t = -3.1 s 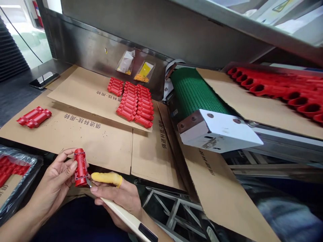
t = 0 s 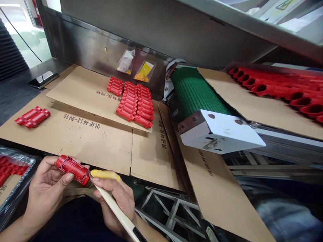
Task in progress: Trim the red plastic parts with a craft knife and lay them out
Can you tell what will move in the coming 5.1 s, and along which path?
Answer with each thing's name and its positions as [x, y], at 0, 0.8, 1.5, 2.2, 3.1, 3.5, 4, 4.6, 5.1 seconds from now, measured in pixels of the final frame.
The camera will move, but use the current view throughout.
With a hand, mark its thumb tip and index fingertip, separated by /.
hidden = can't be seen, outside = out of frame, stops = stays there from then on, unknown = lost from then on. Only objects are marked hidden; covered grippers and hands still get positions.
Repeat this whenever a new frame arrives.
cream-handled craft knife: [118, 212] [127, 188] [115, 208] [115, 210] [124, 178] [125, 209] [123, 209] [124, 211] [113, 217]
red plastic part: [73, 169] [78, 169] [80, 171] [80, 172] [76, 176] [74, 171] [73, 171] [72, 172] [75, 170]
left hand: [72, 171]/[66, 164] [76, 169]/[71, 159] [83, 174]/[79, 169] [84, 174]/[79, 171] [84, 178]/[84, 163] [82, 174]/[78, 163] [81, 173]/[79, 164] [80, 175]/[76, 166] [80, 172]/[81, 167]
right hand: [96, 191]/[93, 182] [100, 181]/[99, 175] [91, 183]/[86, 175] [94, 187]/[88, 179] [95, 174]/[97, 177] [100, 189]/[95, 177] [97, 189]/[91, 178] [99, 188]/[94, 180] [96, 190]/[88, 185]

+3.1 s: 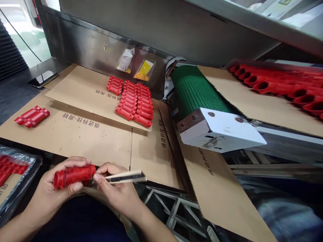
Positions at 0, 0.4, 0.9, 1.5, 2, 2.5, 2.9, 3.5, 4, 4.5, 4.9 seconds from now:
cream-handled craft knife: [123, 177] [123, 208] [121, 208] [122, 210] [111, 215] [120, 212] [115, 216] [114, 215] [141, 186] [119, 216] [120, 217]
red plastic part: [74, 175] [72, 170] [72, 170] [71, 171] [73, 170] [73, 177] [72, 179] [75, 174] [79, 168] stops
left hand: [82, 177]/[83, 162] [80, 173]/[77, 163] [80, 173]/[78, 163] [79, 174]/[75, 165] [78, 171]/[80, 166] [85, 179]/[76, 169] [85, 179]/[75, 171] [84, 177]/[79, 166] [81, 168]/[79, 150] [78, 166]/[84, 152] [78, 166]/[84, 152]
right hand: [94, 173]/[96, 176] [99, 188]/[93, 176] [96, 188]/[89, 177] [98, 187]/[92, 179] [94, 189]/[87, 184] [100, 186]/[96, 174] [96, 190]/[93, 177] [101, 188]/[95, 177] [115, 178]/[109, 170] [89, 203]/[81, 193] [91, 200]/[84, 194]

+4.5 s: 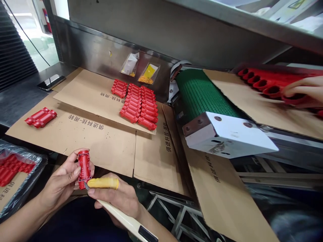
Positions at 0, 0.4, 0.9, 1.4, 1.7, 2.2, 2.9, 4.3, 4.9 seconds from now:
cream-handled craft knife: [124, 218] [124, 219] [130, 213] [122, 205] [133, 194] [141, 186] [161, 184] [127, 215] [122, 216]
red plastic part: [84, 169] [84, 169] [85, 170] [89, 175] [62, 128] [52, 120] stops
red plastic part: [118, 93] [118, 93] [118, 93] [118, 93] [118, 93] [118, 93] [106, 120] [83, 167] [84, 167]
left hand: [83, 166]/[89, 152] [83, 166]/[89, 153] [84, 167]/[90, 155] [91, 178]/[86, 161] [70, 133]/[65, 123] [71, 111]/[63, 91] [112, 121]/[111, 118] [83, 159]/[82, 149] [85, 158]/[82, 152]
right hand: [93, 203]/[86, 192] [96, 200]/[89, 194] [109, 188]/[101, 177] [99, 185]/[95, 171] [114, 175]/[109, 167] [125, 171]/[121, 167] [136, 163]/[129, 161] [101, 197]/[95, 189] [94, 199]/[88, 191]

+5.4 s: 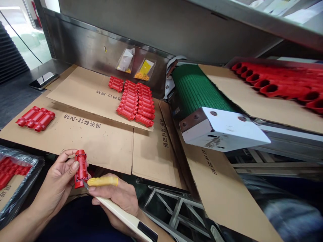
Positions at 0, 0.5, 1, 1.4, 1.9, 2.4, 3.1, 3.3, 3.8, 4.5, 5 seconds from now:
cream-handled craft knife: [122, 215] [124, 214] [138, 196] [122, 209] [122, 209] [122, 210] [126, 212] [125, 212] [118, 219] [118, 174] [118, 210]
left hand: [83, 160]/[80, 153] [83, 160]/[81, 154] [82, 160]/[79, 155] [80, 166]/[71, 163] [78, 169]/[72, 164] [78, 168]/[69, 163] [76, 166]/[69, 158] [76, 166]/[69, 159] [79, 161]/[75, 155] [79, 172]/[71, 161] [81, 175]/[75, 168]
right hand: [93, 198]/[87, 193] [93, 200]/[90, 194] [113, 173]/[110, 168] [100, 186]/[95, 179] [100, 186]/[95, 181] [98, 187]/[94, 183] [100, 191]/[95, 183] [99, 191]/[94, 183] [98, 191]/[90, 188] [106, 186]/[101, 183] [94, 185]/[88, 179]

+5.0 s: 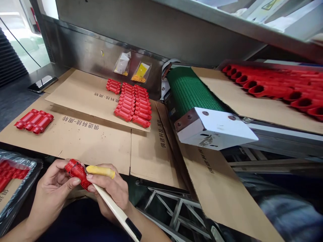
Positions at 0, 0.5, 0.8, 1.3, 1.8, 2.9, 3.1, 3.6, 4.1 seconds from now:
cream-handled craft knife: [115, 209] [111, 212] [115, 212] [119, 174] [126, 205] [123, 210] [123, 209] [122, 214] [112, 164]
left hand: [79, 176]/[73, 169] [82, 177]/[75, 171] [80, 177]/[73, 168] [79, 177]/[84, 163] [81, 170]/[79, 164] [78, 172]/[77, 166] [78, 173]/[75, 166] [79, 164]/[72, 154] [81, 173]/[74, 157]
right hand: [92, 185]/[86, 179] [92, 184]/[85, 180] [95, 186]/[90, 180] [95, 169]/[97, 176] [98, 186]/[94, 179] [95, 189]/[91, 182] [95, 190]/[92, 184] [94, 188]/[88, 185] [100, 163]/[98, 162]

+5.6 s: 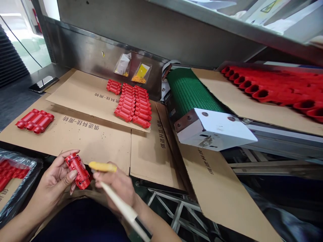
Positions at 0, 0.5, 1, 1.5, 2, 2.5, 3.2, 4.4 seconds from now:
cream-handled craft knife: [123, 209] [117, 215] [108, 222] [117, 217] [111, 224] [125, 201] [122, 207] [130, 194]
red plastic part: [78, 171] [79, 169] [80, 172] [80, 172] [82, 178] [87, 181] [87, 182] [87, 187]
left hand: [79, 167]/[78, 151] [77, 163]/[80, 148] [78, 164]/[83, 152] [79, 164]/[84, 155] [82, 167]/[90, 158] [86, 174]/[87, 162] [87, 175]/[86, 165] [86, 177]/[88, 163]
right hand: [102, 176]/[97, 172] [87, 199]/[82, 188] [93, 194]/[83, 194] [84, 206]/[77, 197] [81, 209]/[73, 196] [100, 179]/[97, 172] [98, 181]/[93, 173] [102, 178]/[97, 174]

